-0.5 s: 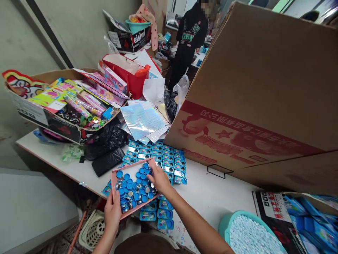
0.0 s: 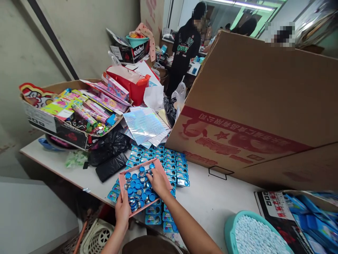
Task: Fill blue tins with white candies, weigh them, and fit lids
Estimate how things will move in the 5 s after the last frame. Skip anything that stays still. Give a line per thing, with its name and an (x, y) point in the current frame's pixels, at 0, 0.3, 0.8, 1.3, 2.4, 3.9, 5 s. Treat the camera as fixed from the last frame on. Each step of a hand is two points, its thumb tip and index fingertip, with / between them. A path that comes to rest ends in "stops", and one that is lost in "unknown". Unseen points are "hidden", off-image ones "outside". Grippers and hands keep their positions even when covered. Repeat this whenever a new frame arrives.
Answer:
pink cardboard tray of blue lids: (143, 187) (136, 181) (136, 174) stops
handful of small round blue lids: hidden hidden (153, 173) (181, 172) (213, 194) (206, 182) (211, 194)
left hand: (126, 190)/(127, 189) (121, 182)/(123, 182) (147, 171)/(147, 168) (181, 170)/(177, 169) (192, 165)/(191, 165) (199, 171)/(197, 170) (190, 168)/(190, 171)
right hand: (148, 174)/(149, 175) (149, 167)/(149, 171) (154, 166)/(153, 168) (183, 164)/(181, 171) (215, 189)/(210, 193) (208, 176)/(205, 181) (213, 189)/(209, 193)

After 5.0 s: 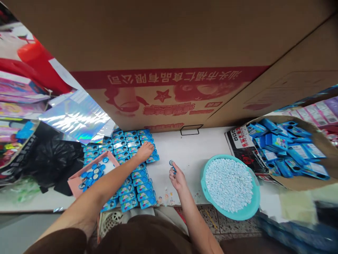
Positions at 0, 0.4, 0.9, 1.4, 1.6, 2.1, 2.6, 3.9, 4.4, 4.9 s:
handful of small round blue lids: (173, 168) (172, 169) (157, 167) hidden hidden hidden hidden (139, 150) (142, 148) (138, 137)
left hand: (151, 149)/(154, 152) (151, 154)/(156, 154) (143, 160)/(149, 153) (124, 165)/(128, 159) (124, 163)/(129, 157) (117, 168)/(122, 162) (109, 165)/(112, 161) (115, 137)/(115, 137) (118, 135)/(114, 140) (119, 137)/(114, 139)
right hand: (173, 163)/(172, 166) (172, 165)/(171, 167) (154, 160)/(155, 162) (138, 156)/(136, 153) (138, 160)/(135, 154) (132, 150)/(134, 150) (112, 144)/(117, 146) (137, 145)/(139, 146) (138, 144)/(140, 142) (133, 137)/(134, 137)

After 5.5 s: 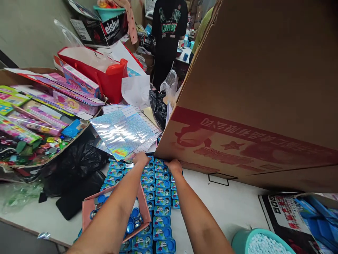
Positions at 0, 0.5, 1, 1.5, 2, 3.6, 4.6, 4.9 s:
left hand: (152, 159)/(147, 161) (152, 158)/(147, 162) (171, 181)/(171, 176) (168, 182)/(165, 178) (151, 163)/(152, 160) (154, 165)/(149, 169) (128, 195)/(131, 189) (129, 198)/(131, 195)
right hand: (164, 162)/(167, 164) (164, 159)/(167, 162) (172, 175)/(172, 172) (168, 177)/(167, 175) (168, 168)/(168, 167) (168, 169)/(169, 170) (128, 215)/(124, 211) (133, 215)/(129, 212)

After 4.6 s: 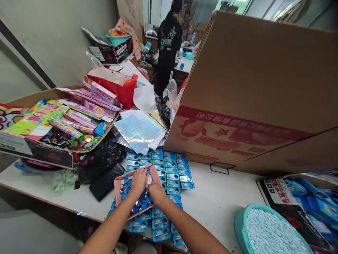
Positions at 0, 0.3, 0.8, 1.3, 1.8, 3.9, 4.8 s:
left hand: (147, 175)/(148, 172) (148, 177)/(149, 176) (150, 176)/(149, 178) (160, 165)/(158, 167) (162, 157)/(162, 160) unknown
right hand: (148, 189)/(145, 186) (151, 190)/(148, 189) (174, 166)/(172, 164) (175, 162)/(178, 158) (175, 162)/(178, 160) unknown

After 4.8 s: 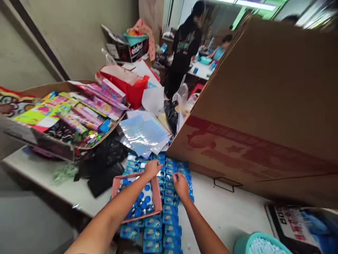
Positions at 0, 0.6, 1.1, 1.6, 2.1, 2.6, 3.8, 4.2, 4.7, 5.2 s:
right hand: (173, 176)/(171, 177) (150, 191)/(146, 188) (144, 197)/(146, 193) (168, 189)/(166, 191) (180, 187)/(177, 186) (179, 195)/(177, 183) (163, 201)/(159, 197) (149, 199)/(146, 192) (155, 196)/(152, 193) (180, 191)/(180, 191)

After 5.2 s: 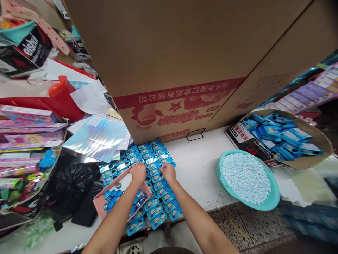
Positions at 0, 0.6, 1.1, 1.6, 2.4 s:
pink cardboard tray of blue lids: (122, 196) (122, 196) (122, 196) (122, 196) (111, 208)
left hand: (146, 168)/(148, 170) (146, 178)/(148, 168) (134, 181)/(135, 178) (138, 194)/(137, 192) (122, 207)/(123, 205)
right hand: (160, 169)/(161, 170) (160, 169)/(162, 166) (157, 172)/(158, 170) (139, 201)/(137, 201) (138, 202)/(134, 200)

